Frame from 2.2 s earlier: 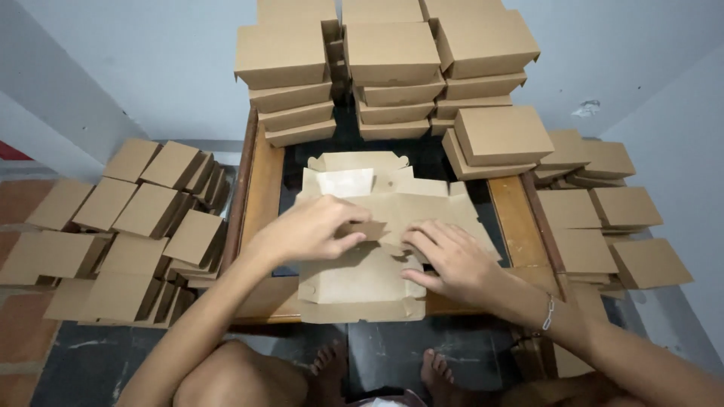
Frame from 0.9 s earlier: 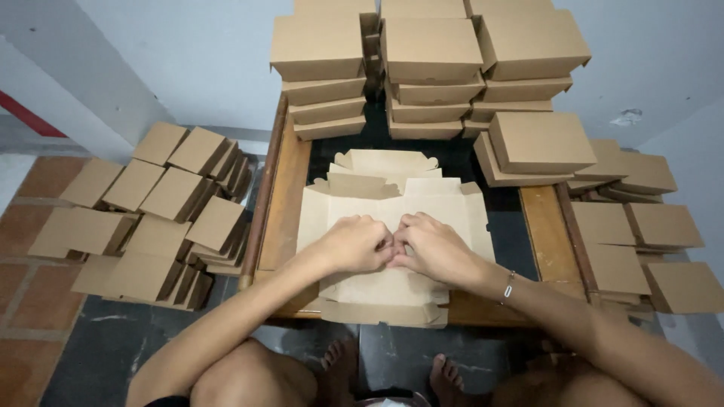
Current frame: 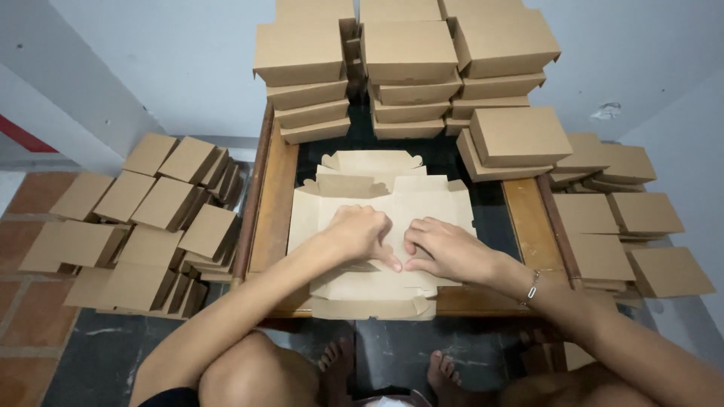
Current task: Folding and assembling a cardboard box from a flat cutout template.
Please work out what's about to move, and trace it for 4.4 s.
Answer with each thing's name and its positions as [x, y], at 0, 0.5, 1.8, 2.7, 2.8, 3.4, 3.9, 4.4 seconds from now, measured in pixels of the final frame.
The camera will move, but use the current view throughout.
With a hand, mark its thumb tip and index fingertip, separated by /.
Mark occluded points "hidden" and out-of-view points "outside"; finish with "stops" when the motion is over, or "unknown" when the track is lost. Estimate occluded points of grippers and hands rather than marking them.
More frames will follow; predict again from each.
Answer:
brown cardboard box template: [382, 224] [383, 224] [385, 220] [335, 217] stops
left hand: [393, 265]/[375, 243] [379, 264]/[360, 236] [395, 269]/[382, 254] [362, 282]/[353, 258] [366, 272]/[353, 265] [363, 248]/[358, 232] [363, 251]/[352, 229] [385, 253]/[368, 223]
right hand: [407, 270]/[416, 254] [410, 271]/[419, 256] [411, 280]/[421, 255] [403, 279]/[392, 249] [401, 270]/[395, 251] [400, 264]/[417, 251] [374, 262]/[395, 239] [412, 262]/[420, 240]

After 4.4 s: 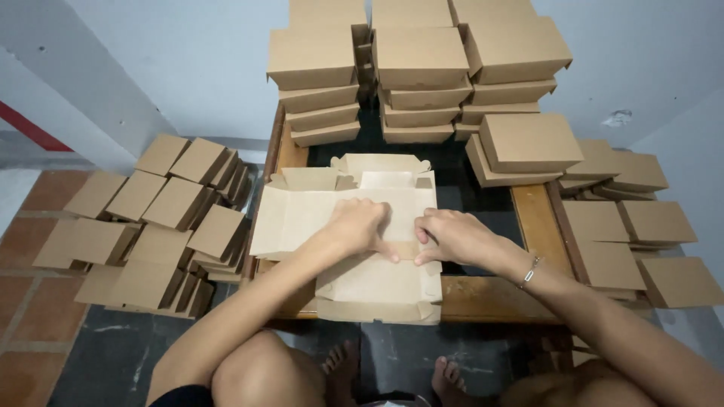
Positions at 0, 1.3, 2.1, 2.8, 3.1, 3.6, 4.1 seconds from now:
left hand: [394, 257]/[377, 227] [416, 263]/[394, 226] [410, 257]/[391, 223] [364, 257]/[349, 221] [405, 263]/[405, 240] [371, 254]/[358, 252] [398, 254]/[383, 256]
right hand: [421, 266]/[429, 244] [422, 270]/[431, 244] [421, 268]/[432, 244] [430, 278]/[436, 245] [431, 291]/[427, 248] [407, 279]/[396, 245] [407, 252]/[423, 250]

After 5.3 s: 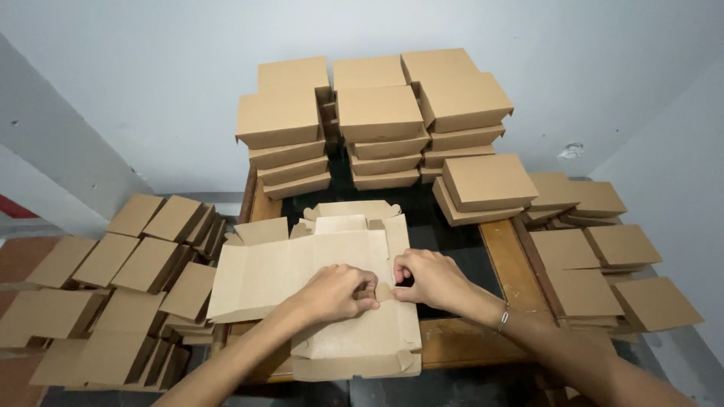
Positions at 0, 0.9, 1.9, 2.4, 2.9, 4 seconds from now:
brown cardboard box template: [305, 269] [306, 271] [310, 271] [313, 265] [326, 194] [313, 219]
left hand: [372, 307]/[360, 303] [374, 306]/[366, 298] [292, 334]/[306, 284] [287, 278]/[290, 283] [286, 194]/[295, 188] [347, 198]/[338, 199]
right hand: [400, 295]/[404, 284] [391, 294]/[400, 280] [399, 288]/[404, 284] [414, 227]/[405, 220] [484, 138]/[515, 97] [391, 207]/[378, 186]

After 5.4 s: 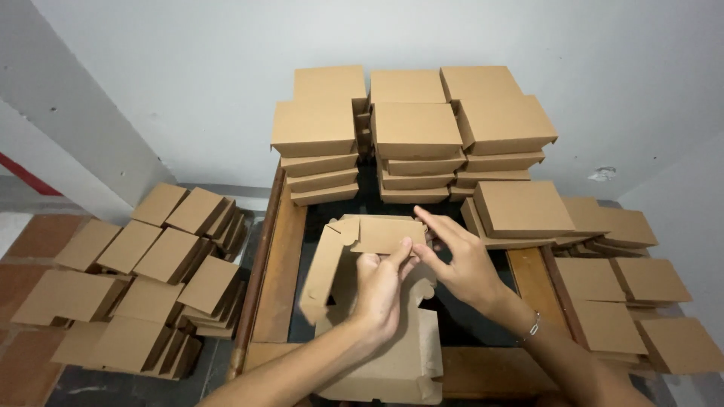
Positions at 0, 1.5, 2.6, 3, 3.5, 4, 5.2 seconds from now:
brown cardboard box template: [360, 251] [380, 238] [379, 246] [376, 246] [372, 242] [367, 244] [369, 248]
left hand: [406, 241]/[415, 250] [415, 243]/[417, 237] [413, 238]/[413, 232] [404, 231]/[402, 232] [405, 232]/[404, 240] [405, 231]/[405, 240] [422, 242]/[411, 238]
right hand: [416, 250]/[415, 210] [426, 246]/[438, 239] [441, 234]/[445, 257] [424, 260]/[436, 260] [421, 262]/[432, 259] [428, 252]/[438, 271] [435, 240]/[442, 272]

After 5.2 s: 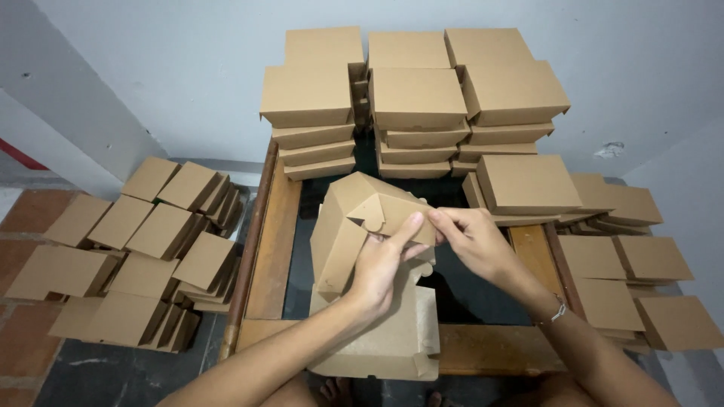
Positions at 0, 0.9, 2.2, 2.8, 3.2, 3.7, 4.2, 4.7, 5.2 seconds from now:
brown cardboard box template: [364, 222] [386, 248] [396, 274] [388, 281] [388, 282] [388, 281] [389, 288] [388, 272] [378, 192]
left hand: [419, 215]/[408, 211] [388, 254]/[396, 241] [416, 214]/[416, 212] [424, 229]/[424, 222] [417, 231]/[420, 223] [415, 231]/[419, 221] [409, 209]/[420, 222] [392, 194]/[399, 203] [428, 236]/[441, 240]

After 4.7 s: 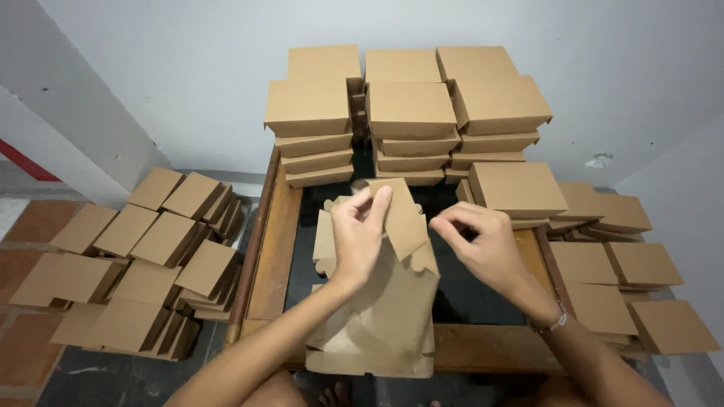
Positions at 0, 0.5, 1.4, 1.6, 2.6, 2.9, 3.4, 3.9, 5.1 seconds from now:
brown cardboard box template: [387, 266] [377, 189] [421, 228] [421, 228] [406, 222] [409, 245] [403, 266] [394, 271] [398, 263]
left hand: [390, 191]/[397, 200] [424, 229]/[437, 233] [430, 217]/[428, 217] [430, 215]/[431, 217] [430, 227]/[435, 226] [429, 225]/[436, 236] [420, 222]/[424, 227] [415, 202]/[416, 217] [417, 221]/[423, 216]
right hand: [432, 219]/[430, 230] [431, 215]/[432, 202] [439, 216]/[450, 212] [439, 213]/[450, 212] [449, 198]/[447, 175] [434, 212]/[435, 199] [445, 208]/[433, 195] [419, 235]/[416, 204] [420, 230]/[418, 183]

